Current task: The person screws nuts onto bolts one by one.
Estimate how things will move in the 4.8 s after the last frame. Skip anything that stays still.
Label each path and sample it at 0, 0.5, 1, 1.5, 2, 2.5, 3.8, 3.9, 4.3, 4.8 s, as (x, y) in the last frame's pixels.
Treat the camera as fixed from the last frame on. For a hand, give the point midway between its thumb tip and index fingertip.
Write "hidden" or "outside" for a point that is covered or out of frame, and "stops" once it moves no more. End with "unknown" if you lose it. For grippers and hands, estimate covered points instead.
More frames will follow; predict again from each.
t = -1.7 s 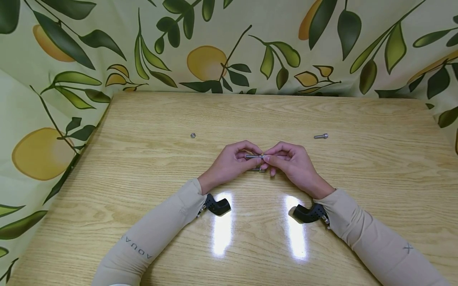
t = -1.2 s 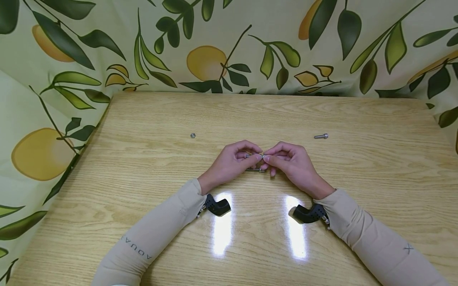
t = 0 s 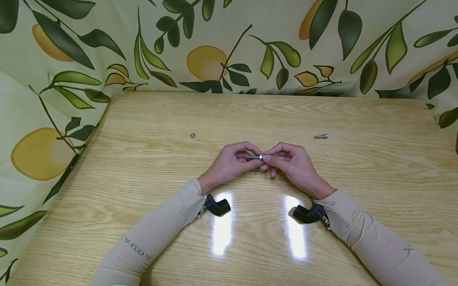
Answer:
left hand: (265, 158) (265, 157) (265, 157) (265, 158) (265, 158) (264, 160) (250, 156) (250, 157) stops

